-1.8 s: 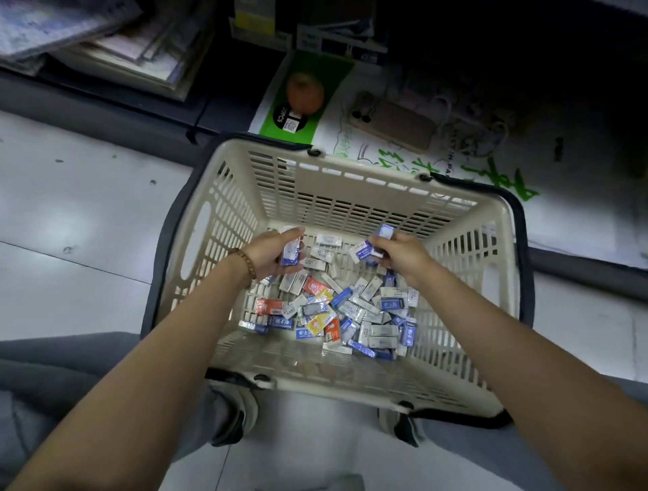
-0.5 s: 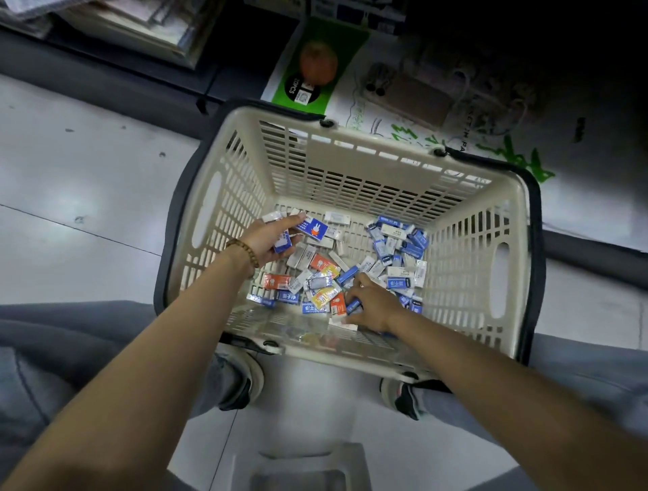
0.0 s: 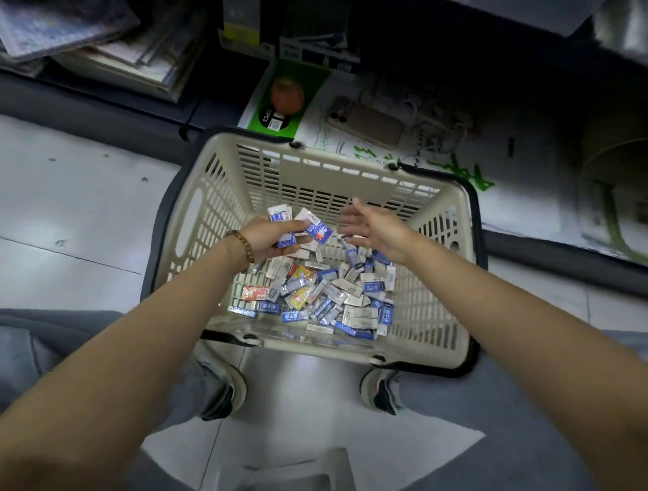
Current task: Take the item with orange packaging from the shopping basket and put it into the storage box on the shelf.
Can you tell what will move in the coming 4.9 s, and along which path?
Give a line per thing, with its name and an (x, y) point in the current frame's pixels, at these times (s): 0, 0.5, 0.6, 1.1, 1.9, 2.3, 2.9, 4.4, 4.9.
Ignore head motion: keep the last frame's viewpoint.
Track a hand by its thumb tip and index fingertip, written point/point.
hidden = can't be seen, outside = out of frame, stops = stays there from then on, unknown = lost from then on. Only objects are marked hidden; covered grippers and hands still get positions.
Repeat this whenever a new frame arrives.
blue and white erasers: (283, 227) (346, 158) (348, 151) (402, 82) hidden outside outside hidden hidden
blue cartoon eraser: (315, 227) (411, 157) (433, 138) (406, 103) outside outside outside hidden hidden
left hand: (312, 224)/(307, 227) (361, 151)/(360, 167) (356, 145)/(361, 161) (407, 144)/(426, 119) outside outside outside (277, 252)/(276, 264) (263, 290)/(260, 295)
right hand: (352, 200)/(337, 213) (415, 152)/(405, 112) (436, 132)/(425, 106) (415, 98)/(407, 82) outside outside outside (313, 278)/(311, 269) (302, 291)/(308, 270)

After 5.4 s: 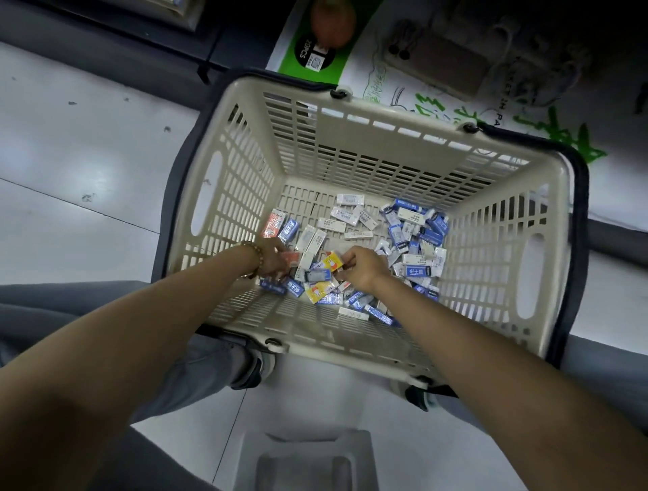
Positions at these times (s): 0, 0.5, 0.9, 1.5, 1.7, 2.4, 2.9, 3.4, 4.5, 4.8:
orange eraser: (289, 259) (271, 218) (272, 211) (271, 209) (269, 210) (181, 115) (211, 121) (326, 129) hidden hidden
orange eraser: hidden hidden hidden (318, 279) (327, 268) (189, 111) (217, 117) (331, 129) hidden hidden
orange eraser: hidden hidden hidden hidden (339, 285) (339, 285) (340, 285) (450, 187) hidden hidden
yellow eraser: (333, 262) (316, 276) (313, 277) (304, 293) (286, 269) stops
left hand: (286, 263)/(286, 261) (271, 214)/(263, 216) (271, 206)/(259, 208) (270, 206)/(258, 210) (270, 205)/(258, 209) (187, 110)/(203, 112) (222, 125)/(223, 119) (351, 103)/(353, 121) unknown
right hand: (336, 272)/(339, 266) (329, 273)/(331, 270) (302, 281)/(321, 272) (312, 295)/(315, 284) (331, 271)/(338, 272) (297, 213)/(296, 210) (349, 280)/(342, 271) (456, 178)/(461, 148) unknown

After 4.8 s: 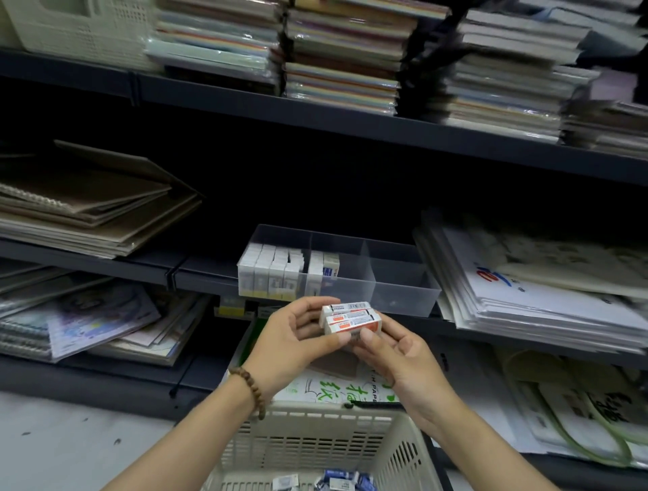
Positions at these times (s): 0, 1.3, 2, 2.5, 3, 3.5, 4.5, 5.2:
orange eraser: (346, 310) (333, 337) (346, 248) (330, 273) (328, 277) hidden hidden hidden
orange eraser: (349, 317) (343, 342) (350, 251) (330, 277) (327, 283) hidden hidden hidden
orange eraser: (353, 325) (355, 351) (354, 254) (329, 282) (328, 287) stops
left hand: (351, 340)/(341, 302) (346, 363)/(345, 324) (296, 278)/(285, 244) (290, 287)/(279, 255) (271, 312)/(267, 271) outside/(136, 489) outside/(152, 479) outside
right hand: (360, 332)/(353, 308) (356, 351)/(351, 335) (353, 253)/(355, 237) (327, 260)/(333, 262) (343, 262)/(343, 252) outside outside outside

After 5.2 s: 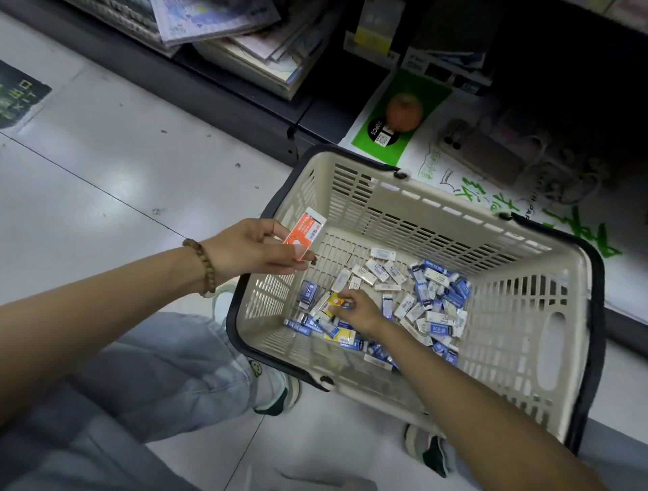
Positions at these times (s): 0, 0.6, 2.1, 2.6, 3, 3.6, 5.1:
orange eraser: (304, 233) (288, 248) (368, 233) (585, 264) outside outside outside
yellow eraser: (335, 303) (359, 307) (389, 226) (562, 261) outside outside outside
blue cartoon eraser: hidden hidden (454, 225) (635, 290) outside outside outside
left hand: (306, 252)/(300, 246) (313, 236)/(309, 238) (392, 191)/(389, 220) (580, 275)/(586, 263) outside outside outside
right hand: (328, 309)/(336, 297) (350, 307)/(354, 304) (449, 204)/(445, 202) (585, 236)/(565, 216) outside outside outside

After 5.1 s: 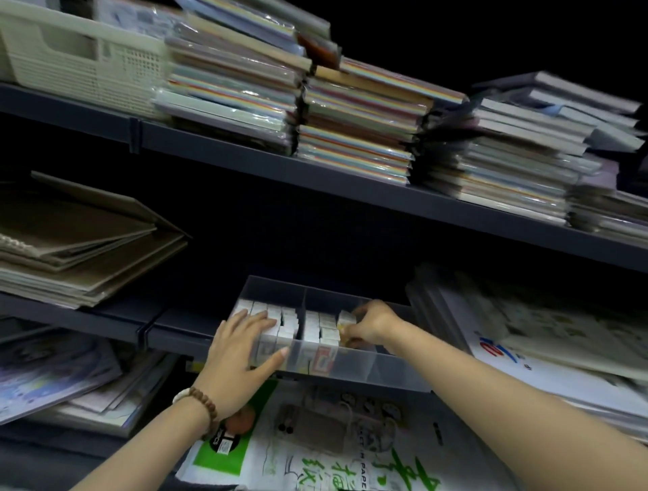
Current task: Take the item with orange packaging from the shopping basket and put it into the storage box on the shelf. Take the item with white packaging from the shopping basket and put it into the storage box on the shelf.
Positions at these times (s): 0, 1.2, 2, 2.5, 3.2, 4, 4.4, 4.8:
yellow eraser: (347, 330) (346, 345) stops
yellow eraser: hidden hidden outside outside outside outside outside (271, 438)
white and green eraser: hidden outside outside outside outside outside outside (318, 436)
white and green eraser: hidden hidden hidden hidden outside outside outside (354, 452)
left hand: (286, 344)/(278, 310) outside/(276, 449) outside outside outside outside outside (291, 430)/(300, 413)
right hand: (338, 332)/(354, 315) outside outside outside outside outside outside (358, 443)/(357, 432)

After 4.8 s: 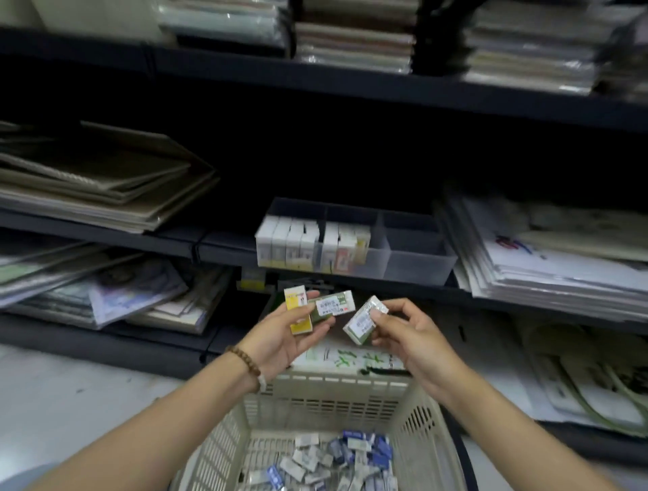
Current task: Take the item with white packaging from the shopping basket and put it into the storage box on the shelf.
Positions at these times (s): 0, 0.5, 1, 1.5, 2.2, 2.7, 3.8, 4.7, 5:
yellow eraser: (298, 310) (317, 308) (336, 315) (344, 297) (371, 226) (367, 227) (362, 243) hidden hidden
white and green eraser: (333, 305) (354, 312) (344, 320) (349, 300) (373, 228) (369, 229) (363, 251) hidden hidden
white and green eraser: (366, 320) (360, 310) (349, 325) (352, 303) (374, 231) (372, 232) (362, 259) hidden hidden
left hand: (315, 307)/(322, 297) (340, 305)/(343, 304) (333, 288)/(355, 323) (361, 314)/(346, 304) (302, 243)/(284, 216) (302, 246)/(289, 222) (314, 351)/(308, 315) outside/(305, 490) outside
right hand: (369, 314)/(369, 308) (359, 308)/(362, 300) (353, 321)/(350, 304) (359, 302)/(354, 287) (373, 226)/(375, 210) (373, 230)/(372, 212) (358, 337)/(360, 305) outside/(335, 484) outside

